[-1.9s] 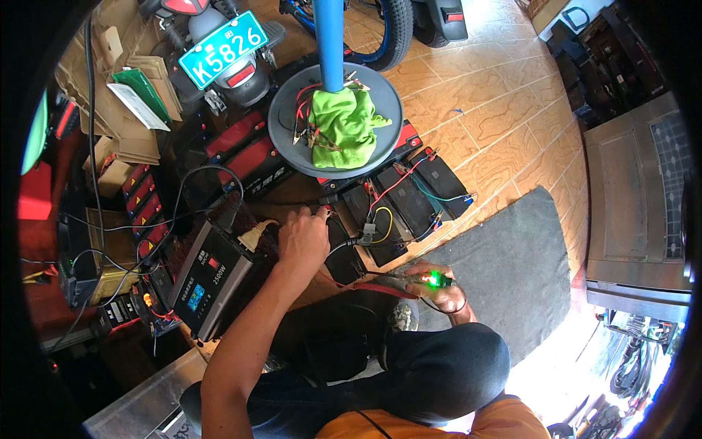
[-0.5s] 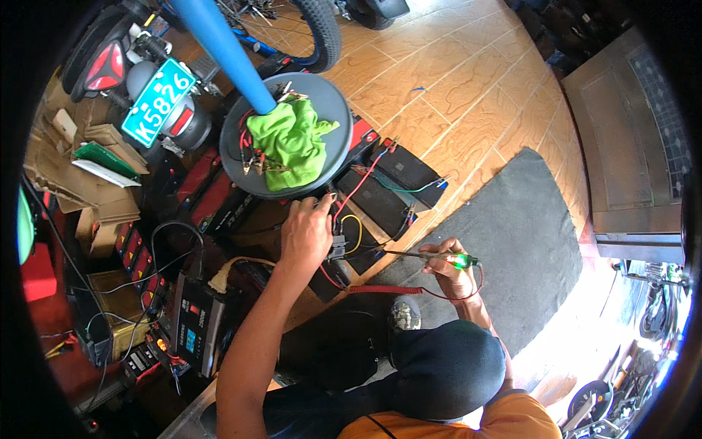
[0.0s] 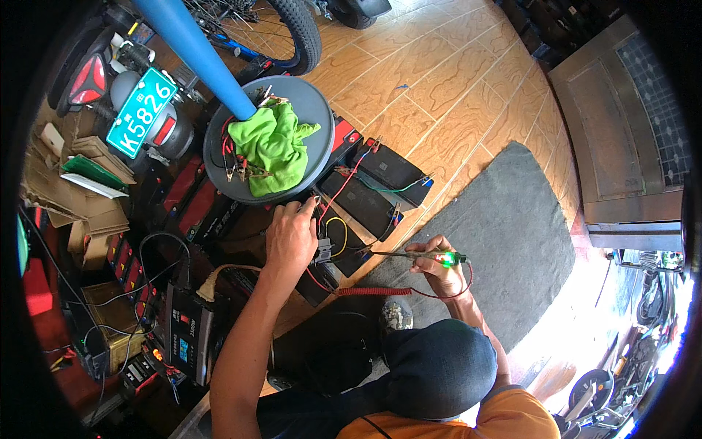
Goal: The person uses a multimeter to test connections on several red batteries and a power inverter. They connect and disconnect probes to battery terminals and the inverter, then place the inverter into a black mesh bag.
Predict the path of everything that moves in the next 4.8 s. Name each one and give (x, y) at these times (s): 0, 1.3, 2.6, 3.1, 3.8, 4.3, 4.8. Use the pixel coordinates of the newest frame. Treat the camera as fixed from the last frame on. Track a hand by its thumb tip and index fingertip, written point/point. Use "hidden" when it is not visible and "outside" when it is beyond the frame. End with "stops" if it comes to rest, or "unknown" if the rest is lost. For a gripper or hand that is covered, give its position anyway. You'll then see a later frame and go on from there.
circuit tester probe with red coiled lead and clip: (441, 258) (466, 233) (462, 232) (460, 230) (482, 215) (478, 218) (478, 219)
left hand: (311, 222)/(312, 199) (337, 189)/(338, 168) (334, 188)/(336, 170) (335, 188)/(337, 169) (369, 153)/(369, 144) (364, 159)/(367, 146) (365, 159)/(368, 145)
right hand: (419, 262)/(429, 249) (451, 231)/(456, 222) (442, 231)/(448, 221) (442, 229)/(446, 221) (471, 209)/(473, 206) (463, 209)/(468, 204) (462, 211)/(467, 205)

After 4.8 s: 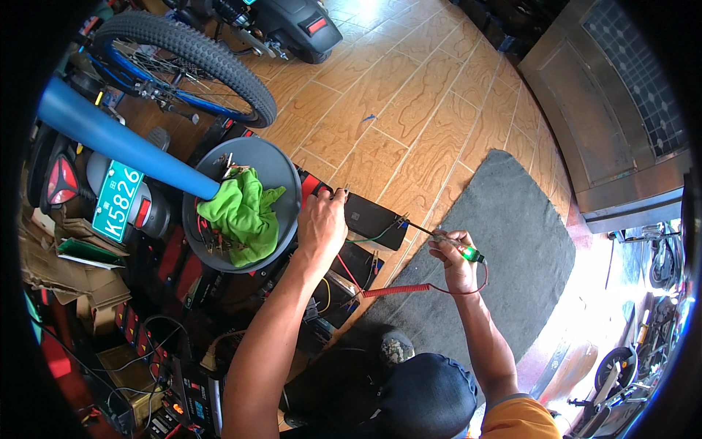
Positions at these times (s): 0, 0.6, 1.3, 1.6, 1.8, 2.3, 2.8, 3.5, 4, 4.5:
circuit tester probe with red coiled lead and clip: (461, 249) (465, 250) (390, 268) (219, 406) (180, 392) (209, 255) (248, 279) stops
left hand: (338, 209)/(338, 193) (344, 205)/(344, 199) (334, 385)/(306, 357) outside/(209, 410) (196, 434)/(168, 402) (139, 329)/(135, 315) (186, 306)/(186, 290) (193, 308)/(195, 295) stops
right hand: (444, 243)/(449, 235) (448, 242)/(452, 235) (405, 218)/(402, 207) (228, 378)/(231, 332) (192, 354)/(188, 322) (180, 263)/(184, 234) (234, 294)/(228, 278) (243, 288)/(237, 272) stops

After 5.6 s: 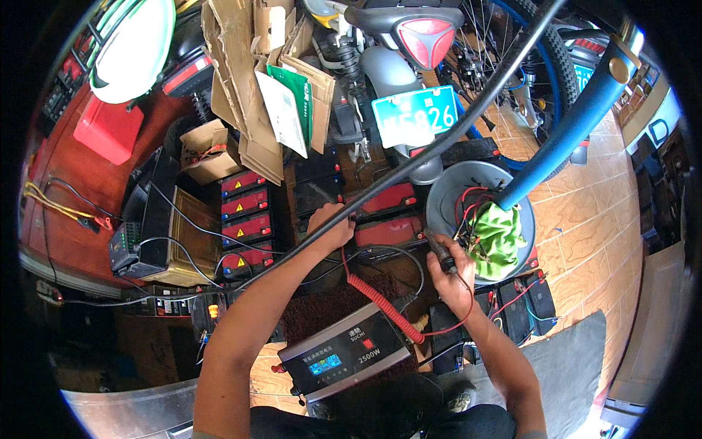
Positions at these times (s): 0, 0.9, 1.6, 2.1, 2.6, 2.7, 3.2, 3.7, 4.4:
circuit tester probe with red coiled lead and clip: (441, 252) (436, 246) (431, 238) (430, 241) (427, 243) (426, 240) (476, 286) (543, 319) (451, 377)
left hand: (350, 223)/(351, 212) (351, 224)/(351, 219) (352, 220)/(353, 220) (352, 217)/(352, 218) (349, 223)/(350, 220) (348, 224)/(349, 219) (335, 203)/(332, 189) (415, 329)/(415, 274) outside
right hand: (432, 254)/(438, 239) (427, 248)/(434, 231) (424, 245)/(430, 230) (423, 248)/(430, 231) (420, 249)/(426, 232) (420, 250)/(427, 232) (463, 285)/(473, 270) (532, 298)/(543, 266) (445, 351)/(438, 344)

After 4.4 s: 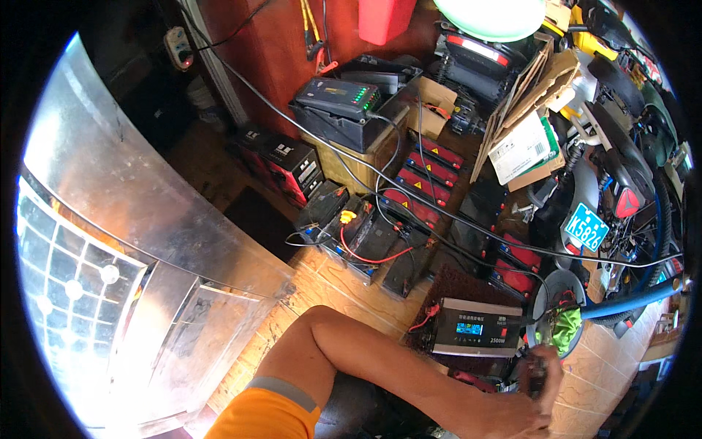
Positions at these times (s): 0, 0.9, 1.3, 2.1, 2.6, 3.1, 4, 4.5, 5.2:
circuit tester probe with red coiled lead and clip: (536, 379) (500, 355) (535, 373) (584, 360) (581, 368) (574, 366) (543, 363) (526, 362) (545, 351)
left hand: outside/(528, 438) (454, 432)/(461, 426) (529, 419)/(546, 402) (534, 370)/(534, 358) (526, 352)/(531, 345) (534, 364)/(538, 358) (528, 357)/(528, 355) (518, 346)/(518, 348) (522, 349)/(521, 355)
right hand: (530, 366)/(542, 354) (492, 371)/(497, 351) (507, 368)/(523, 350) (573, 362)/(586, 342) (564, 364)/(578, 351) (557, 369)/(572, 353) (520, 364)/(538, 337) (500, 351)/(503, 346) (530, 356)/(543, 328)

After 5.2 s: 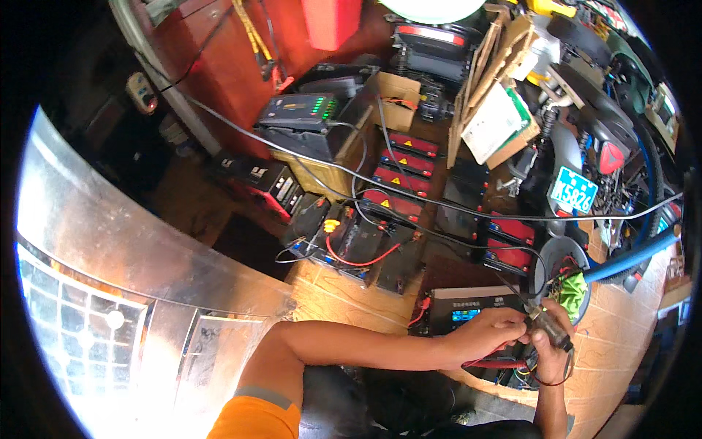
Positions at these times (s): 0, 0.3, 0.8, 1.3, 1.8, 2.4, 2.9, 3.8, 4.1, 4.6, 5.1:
circuit tester probe with red coiled lead and clip: (548, 325) (546, 338) (503, 314) (473, 296) (478, 299) (487, 305) stops
left hand: (524, 327)/(525, 332) (522, 347)/(525, 339) (480, 316)/(473, 311) (462, 288)/(457, 276) (468, 289)/(470, 268) (457, 353)/(480, 322) (440, 355)/(460, 288) (447, 340)/(468, 292) (455, 338)/(473, 295) (449, 341)/(483, 292) (450, 338)/(485, 297)
right hand: (533, 333)/(544, 301) (526, 342)/(540, 310) (520, 346)/(533, 320) (552, 341)/(556, 330) (554, 295)/(557, 290) (557, 272)/(567, 268) (502, 329)/(514, 272) (492, 345)/(498, 292) stops

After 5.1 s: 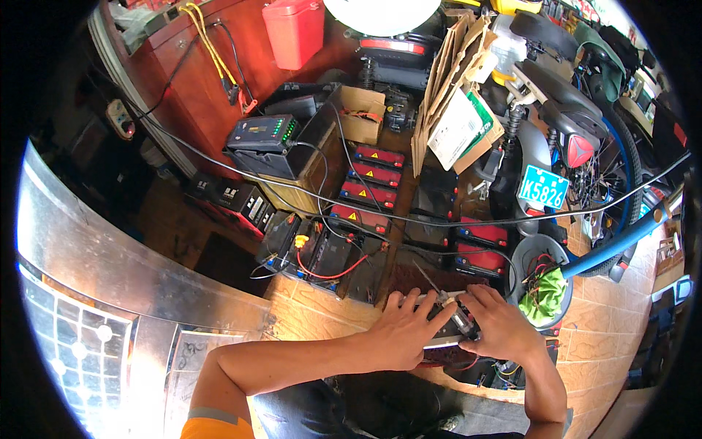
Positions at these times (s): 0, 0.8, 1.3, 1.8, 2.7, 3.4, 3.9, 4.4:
black mesh bag: (393, 408) (393, 408) (393, 408) (382, 410) (377, 413) (447, 429) (518, 394) (510, 389)
left hand: (420, 344)/(452, 302) (416, 352)/(451, 299) (325, 289)/(326, 288) (352, 370)/(365, 353) (335, 354)/(338, 343) (320, 339)/(326, 330) (396, 366)/(408, 367) (498, 338)/(519, 367)
right hand: (464, 346)/(465, 296) (463, 339)/(464, 297) (466, 335)/(476, 298) (400, 428)/(406, 417) (389, 424)/(393, 405) outside/(468, 433) (540, 409)/(549, 397) (545, 421)/(560, 397)

